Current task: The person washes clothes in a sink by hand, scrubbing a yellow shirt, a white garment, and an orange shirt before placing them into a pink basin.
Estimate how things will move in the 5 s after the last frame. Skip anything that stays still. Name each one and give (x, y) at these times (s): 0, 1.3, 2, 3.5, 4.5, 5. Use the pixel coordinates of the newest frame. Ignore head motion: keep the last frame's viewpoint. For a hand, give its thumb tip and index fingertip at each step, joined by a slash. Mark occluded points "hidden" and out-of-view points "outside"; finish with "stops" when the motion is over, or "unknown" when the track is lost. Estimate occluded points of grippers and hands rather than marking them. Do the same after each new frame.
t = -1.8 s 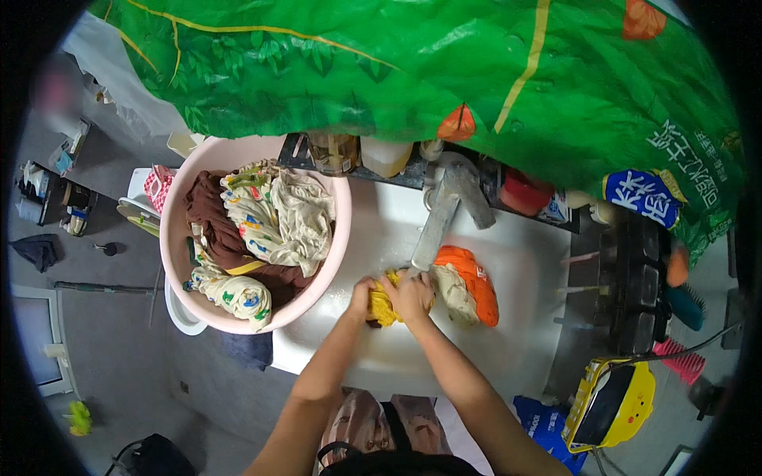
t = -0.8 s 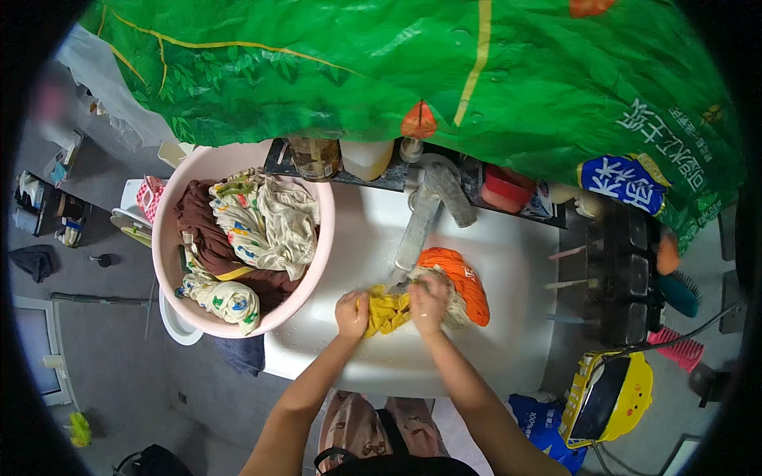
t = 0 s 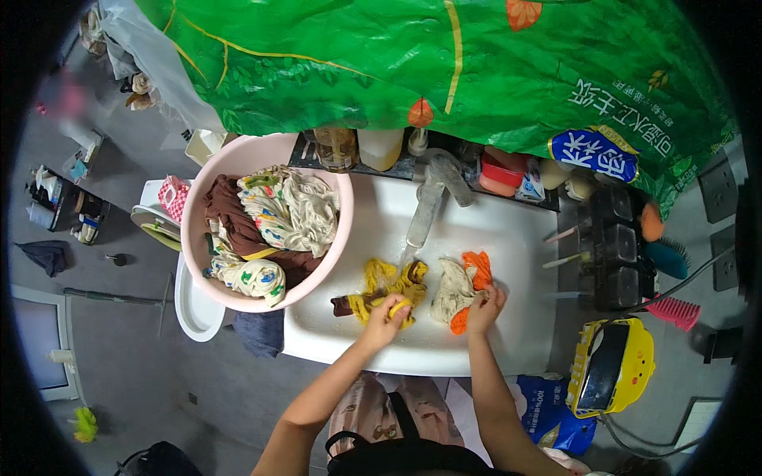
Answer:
yellow shirt with brown trim: (383, 293) (409, 280) (414, 276) (424, 293) (428, 298) (415, 310)
left hand: (409, 309)/(407, 306) (365, 298)/(368, 281) (416, 309)/(412, 280) (398, 276)/(420, 269) (424, 273)/(439, 279) (412, 303)/(425, 305)
right hand: (485, 295)/(488, 289) (464, 263)/(459, 257) (447, 292)/(443, 283) (429, 292)/(417, 294) (447, 284)/(412, 298) (417, 279)/(410, 277)

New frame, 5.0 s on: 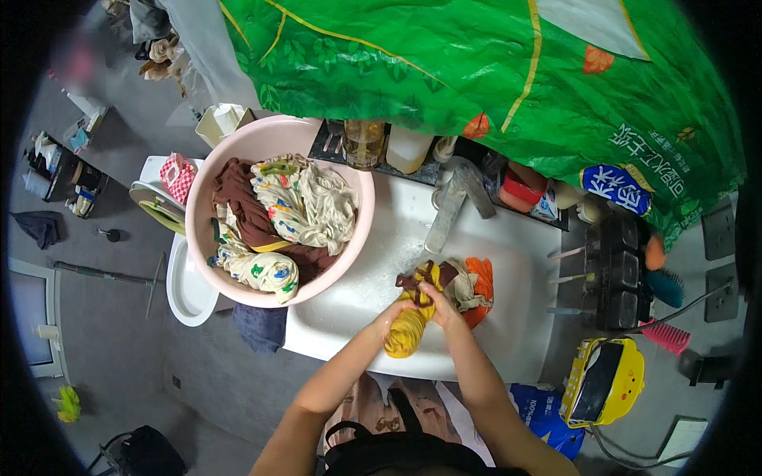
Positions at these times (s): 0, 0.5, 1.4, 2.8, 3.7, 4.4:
yellow shirt with brown trim: (412, 313) (414, 318) (274, 217) (284, 220) stops
off-white garment: (462, 287) (462, 287) (454, 287) (413, 293) (413, 302) (428, 292)
left hand: (415, 307)/(427, 309) (426, 315)/(417, 290) (307, 253)/(263, 225) (407, 311)/(405, 306) (392, 306)/(394, 301) (386, 286)/(379, 279)
right hand: (422, 283)/(413, 281) (418, 288)/(429, 282) (443, 309)/(465, 298) (421, 291)/(418, 286) (416, 337)/(415, 324) (466, 296)/(465, 286)

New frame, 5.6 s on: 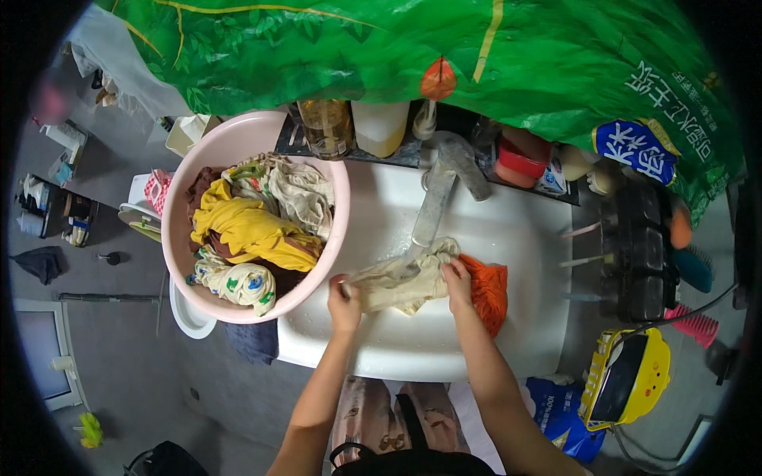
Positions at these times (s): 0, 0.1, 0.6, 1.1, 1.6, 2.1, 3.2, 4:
off-white garment: (402, 281) (409, 285) (414, 277) (399, 282) (405, 284) (408, 285) (413, 273) (402, 300)
left hand: (360, 284)/(349, 277) (371, 293)/(355, 280) (365, 282)/(367, 278) (410, 310)/(409, 304) (374, 293)/(374, 289) (396, 284)/(402, 268) (420, 298)/(409, 312) (438, 308)/(431, 313)
right hand: (443, 265)/(442, 262) (428, 284)/(429, 281) (465, 274)/(458, 266) (405, 295)/(422, 290) (407, 303)/(410, 293) (443, 287)/(426, 293) (422, 287)/(414, 284) (406, 271)/(399, 278)

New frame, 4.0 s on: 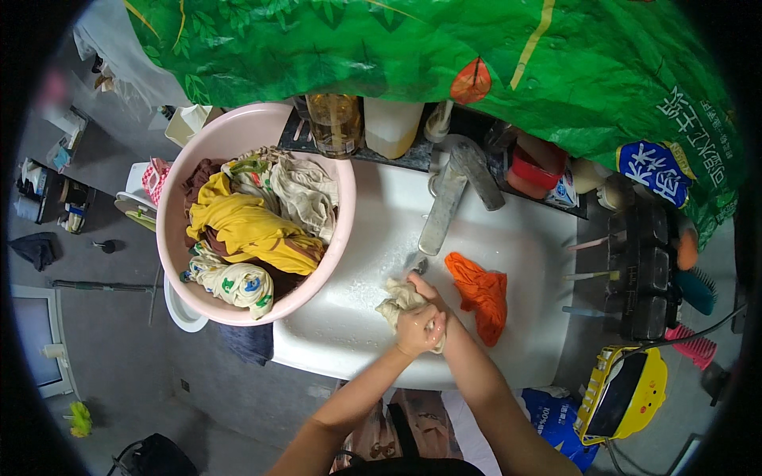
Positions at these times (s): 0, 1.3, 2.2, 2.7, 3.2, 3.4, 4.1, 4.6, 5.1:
off-white garment: (402, 305) (430, 288) (410, 283) (411, 280) (406, 306) (420, 307) (448, 300) (416, 303) (421, 280)
left hand: (440, 315)/(433, 320) (374, 289)/(362, 269) (400, 280)/(396, 281) (397, 282)/(395, 281) (387, 306)/(380, 283) (396, 298)/(397, 289) (322, 223)/(318, 205) (383, 317)/(375, 314) (397, 273)/(394, 255)
right hand: (407, 275)/(399, 282) (472, 291)/(466, 287) (437, 275)/(429, 269) (449, 267)/(448, 262) (431, 301)/(427, 283) (428, 322)/(427, 283) (556, 284)/(563, 251) (447, 315)/(449, 308) (451, 251)/(446, 248)

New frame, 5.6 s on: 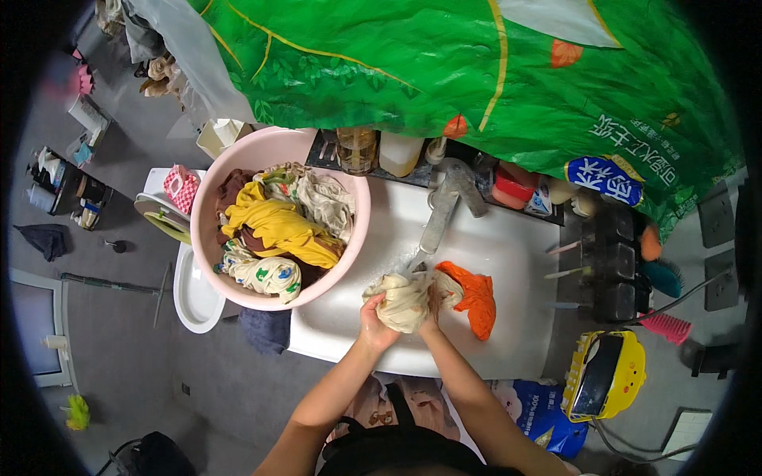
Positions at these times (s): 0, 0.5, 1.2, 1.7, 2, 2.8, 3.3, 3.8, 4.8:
off-white garment: (406, 300) (397, 285) (412, 282) (416, 289) (409, 284) (412, 293) (414, 306) (403, 305) (229, 254)
orange shirt: (474, 296) (474, 296) (474, 296) (474, 296) (474, 296) (474, 296) (474, 296) (468, 291) (393, 263)
left hand: (382, 294)/(403, 284) (373, 283)/(406, 297) (409, 277)/(422, 276) (404, 275)/(420, 274) (405, 276)/(418, 272) (420, 287)/(424, 285) (433, 302)/(414, 293) (415, 309)/(402, 284) (252, 278)/(230, 258)
right hand: (413, 299)/(432, 277) (413, 285)/(412, 269) (421, 271)/(428, 268) (428, 289)/(423, 285) (417, 307)/(438, 274) (430, 272)/(419, 276) (415, 280)/(413, 282) (473, 307)/(492, 296) (418, 280)/(418, 280)

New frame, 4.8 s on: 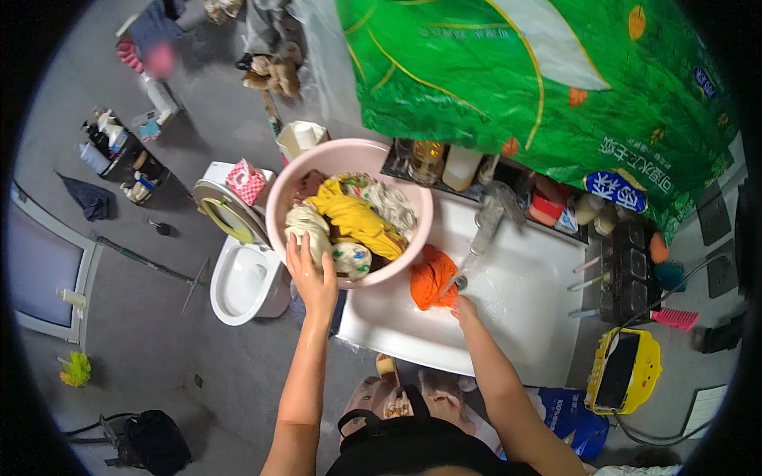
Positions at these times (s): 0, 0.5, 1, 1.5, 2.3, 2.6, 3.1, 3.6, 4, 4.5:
orange shirt: (433, 277) (429, 279) (472, 305) (481, 306) (491, 284) (471, 300) (468, 303) (485, 307) (478, 302) (474, 307)
left hand: (325, 256)/(308, 235) (404, 314)/(410, 309) (440, 308)/(441, 311) (450, 317)/(444, 309) (434, 299)/(431, 296) (430, 316)/(427, 313) (412, 287)/(406, 285) (440, 288)/(445, 287) (430, 279)/(436, 278) (441, 309)/(451, 298)
right hand: (455, 293)/(455, 294) (432, 295)/(435, 296) (516, 327)/(514, 321) (512, 318)/(503, 300) (534, 315)/(539, 312) (510, 330)/(514, 328) (447, 333)/(445, 326) (462, 314)/(459, 304) (465, 338)/(468, 327) (490, 302)/(491, 298)

